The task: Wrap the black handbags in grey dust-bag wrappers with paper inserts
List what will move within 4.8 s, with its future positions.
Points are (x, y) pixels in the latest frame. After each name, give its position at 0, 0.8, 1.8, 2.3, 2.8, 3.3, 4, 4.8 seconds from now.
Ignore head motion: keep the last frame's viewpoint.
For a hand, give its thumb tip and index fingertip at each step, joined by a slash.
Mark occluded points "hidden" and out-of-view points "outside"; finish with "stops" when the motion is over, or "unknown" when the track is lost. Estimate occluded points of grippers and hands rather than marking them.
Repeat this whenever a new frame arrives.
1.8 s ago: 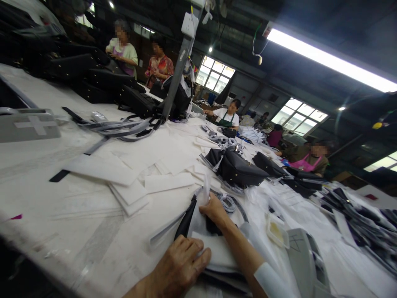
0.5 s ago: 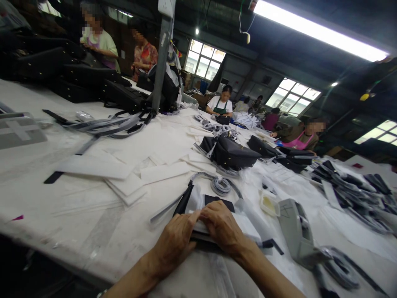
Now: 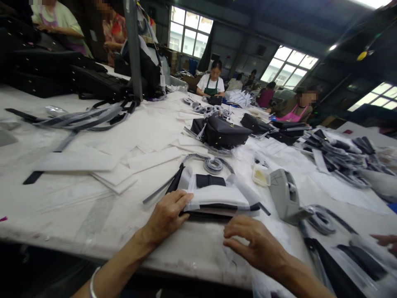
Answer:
left hand: (184, 208)/(193, 196) (187, 204)/(198, 192) (185, 216)/(194, 206) (190, 212)/(192, 216) (189, 214)/(188, 204) (191, 215)/(199, 207) (186, 216)/(195, 207) (185, 213)/(196, 205)
right hand: (224, 239)/(221, 239) (198, 252)/(191, 260) (200, 228)/(191, 228) (200, 255)/(195, 269) (189, 200)/(191, 205) (191, 199)/(193, 201) (308, 198)/(311, 208) (307, 218)/(317, 226)

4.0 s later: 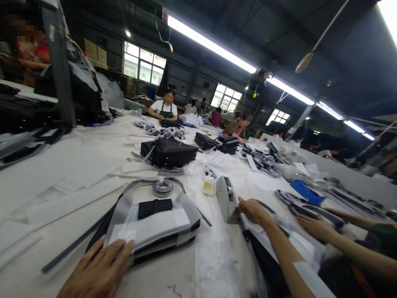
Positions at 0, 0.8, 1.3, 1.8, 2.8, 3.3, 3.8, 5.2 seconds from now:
black handbag in grey wrapping: (151, 223) (154, 228) (147, 228) (148, 234) (146, 224) (155, 227) (156, 231) (151, 227)
translucent wrapping strip: (129, 228) (129, 229) (126, 231) (126, 241) (121, 219) (129, 220) (128, 222) (128, 224)
piece of clear tape: hidden (239, 215) (181, 234) (111, 238) (112, 234) hidden hidden hidden
left hand: (119, 266)/(133, 248) (113, 261)/(130, 244) (109, 265)/(132, 245) (113, 276)/(135, 247) (121, 263)/(129, 249) (133, 207)/(129, 208) (141, 204)/(142, 198) (117, 284)/(143, 242)
right hand: (238, 198)/(241, 206) (241, 216)/(247, 220) (187, 237)/(191, 240) (128, 241)/(125, 241) (123, 238)/(113, 241) (123, 241)/(115, 234) (124, 241)/(117, 232) (185, 241)/(180, 251)

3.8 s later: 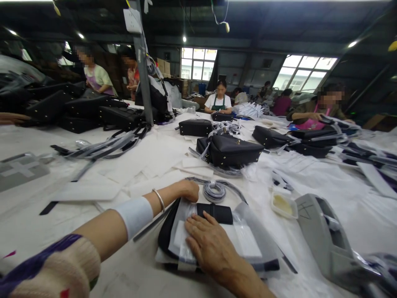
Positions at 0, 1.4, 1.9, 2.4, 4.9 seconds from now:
black handbag in grey wrapping: (216, 238) (211, 234) (203, 221) (198, 218) hidden
black handbag with gold clasp: (231, 152) (231, 152) (231, 152) (231, 152) (228, 141)
left hand: (199, 200)/(199, 193) (183, 278)/(204, 248) unknown
right hand: (187, 239)/(181, 226) (259, 281)/(247, 282) (227, 225)/(221, 231) (224, 225)/(229, 225) unknown

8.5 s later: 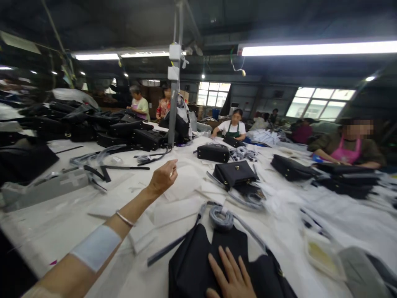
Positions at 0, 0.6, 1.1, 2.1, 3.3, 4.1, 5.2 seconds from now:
black handbag with gold clasp: (226, 269) (233, 292) (233, 292) (233, 292) (226, 277) (227, 292) (231, 286)
grey translucent wrapper sheet: (180, 182) (217, 258) (218, 263) (229, 271) (229, 278) outside (228, 297)
left hand: (176, 174)/(178, 171) outside outside unknown
right hand: (207, 288)/(207, 259) (234, 297)/(241, 281) outside (231, 290)/outside (227, 240)/(228, 216) unknown

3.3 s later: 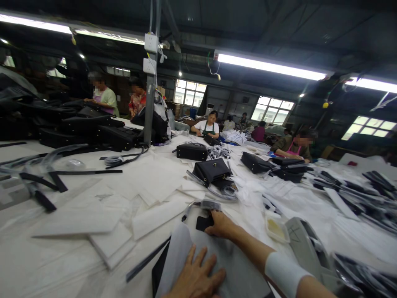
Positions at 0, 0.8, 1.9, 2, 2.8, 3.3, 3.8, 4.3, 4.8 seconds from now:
black handbag with gold clasp: (208, 265) (210, 277) (212, 271) (212, 269) (213, 267) (212, 278) (213, 284) stops
grey translucent wrapper sheet: (211, 265) (209, 285) (211, 281) (211, 281) (214, 281) (210, 293) outside stops
left hand: outside/(224, 271) outside/(235, 289) (212, 266)/(206, 239) (211, 261)/(206, 238) (215, 264)/(204, 241) (192, 259)/(206, 240) (218, 287)/(223, 289) (215, 289)/(225, 286) outside/(225, 297)

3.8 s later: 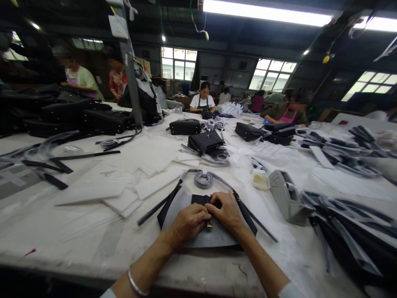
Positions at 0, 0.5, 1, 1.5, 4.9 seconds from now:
black handbag with gold clasp: (205, 219) (205, 219) (205, 219) (206, 221) (198, 205)
left hand: (207, 220)/(211, 220) (205, 221)/(212, 218) (209, 226)/(212, 224) (207, 229)/(213, 223) (187, 222)/(191, 217)
right hand: (207, 205)/(212, 206) (209, 221)/(212, 221) (208, 227)/(211, 219) (208, 224)/(210, 219) unknown

